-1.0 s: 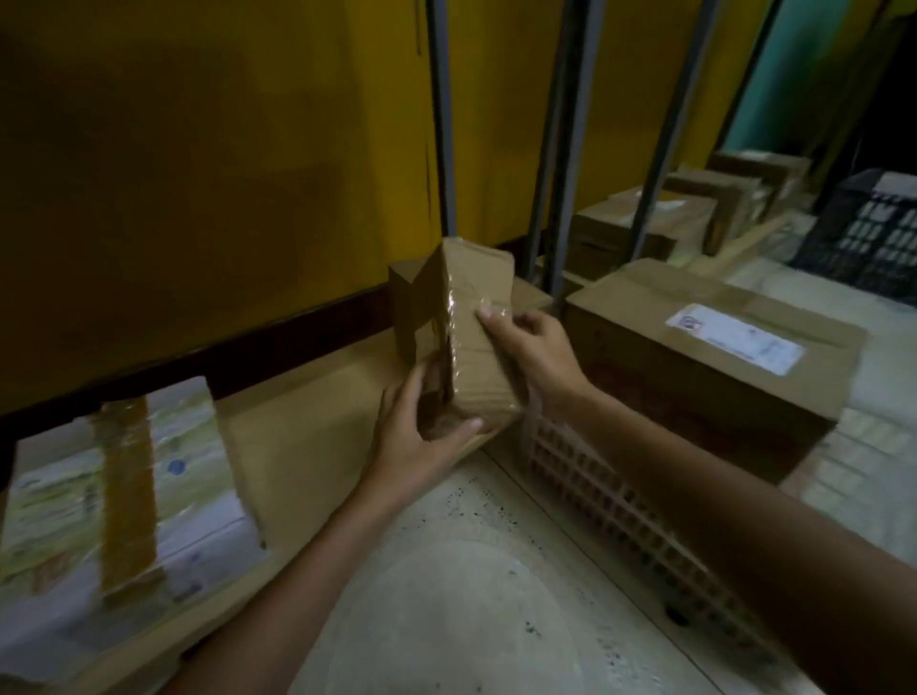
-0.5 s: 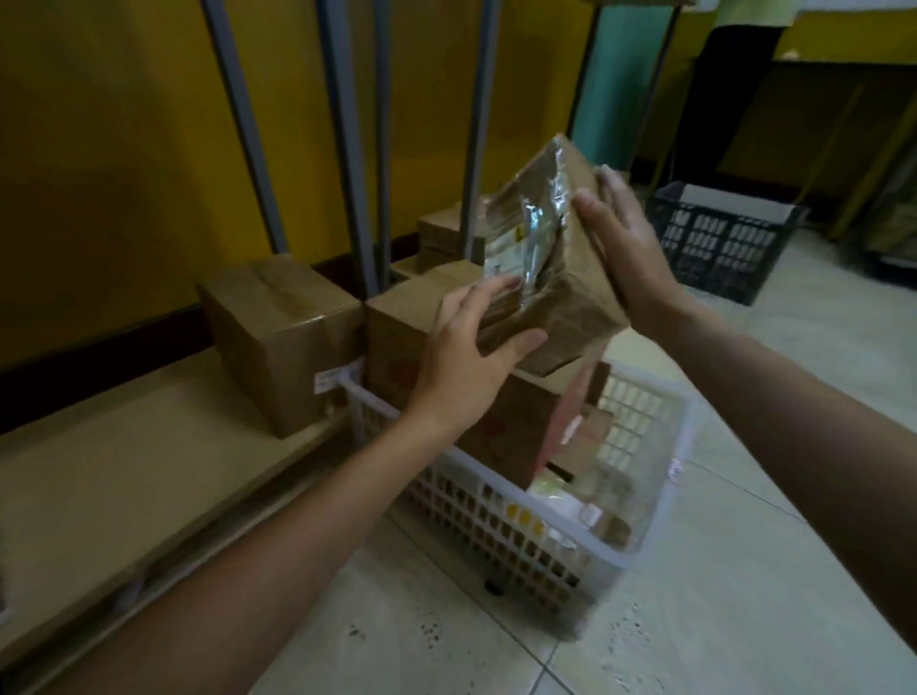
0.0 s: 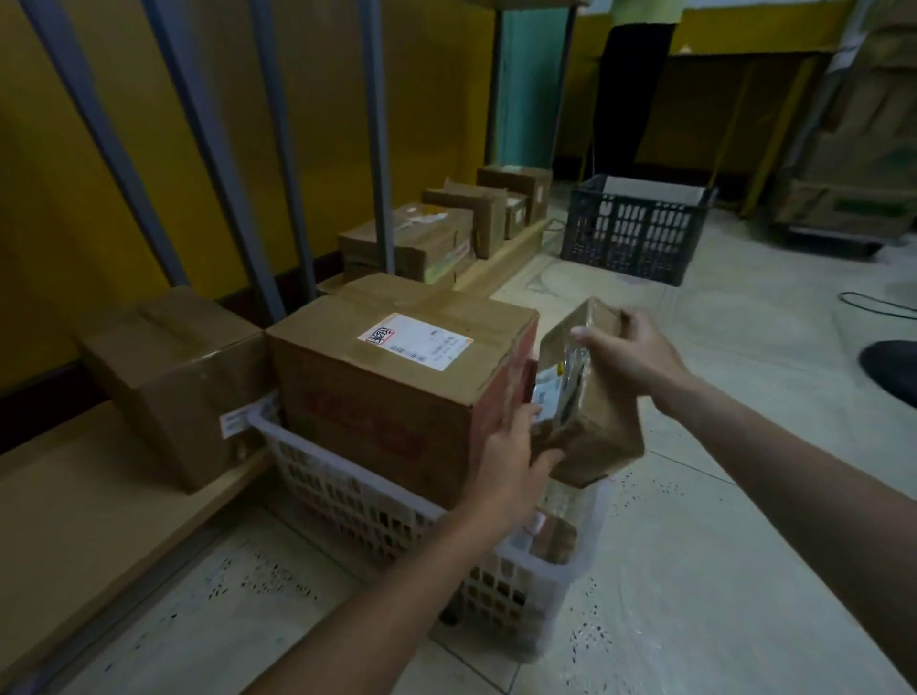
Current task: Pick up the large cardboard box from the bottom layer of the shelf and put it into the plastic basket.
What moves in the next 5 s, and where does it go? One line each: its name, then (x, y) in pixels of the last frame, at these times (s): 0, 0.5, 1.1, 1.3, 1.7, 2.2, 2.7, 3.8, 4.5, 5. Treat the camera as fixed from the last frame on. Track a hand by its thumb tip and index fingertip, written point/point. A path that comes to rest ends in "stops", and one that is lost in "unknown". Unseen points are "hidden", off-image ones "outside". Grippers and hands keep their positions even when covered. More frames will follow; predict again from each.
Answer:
small taped cardboard parcel: (587, 394) (567, 423) (550, 445) (549, 450) (558, 465) (532, 473) hidden hidden hidden hidden
medium brown cardboard box with white labels: (183, 383) (183, 383) (183, 383) (183, 383) (183, 383) (183, 383) (183, 383) (124, 458) (130, 461) (125, 468)
left hand: (563, 443)/(552, 400) (526, 504)/(525, 473) (528, 524)/(514, 510) (527, 523)/(516, 507) (530, 523)/(521, 508) (342, 474)/(355, 455) (55, 470)/(42, 428) outside outside outside
right hand: (570, 327)/(607, 307) (537, 378)/(575, 349) (539, 401)/(577, 379) (518, 430)/(577, 403) (510, 463)/(527, 458) (554, 293)/(572, 276) (168, 393)/(166, 328) (66, 439)/(119, 442) (24, 457)/(22, 417) (65, 437)/(97, 451)

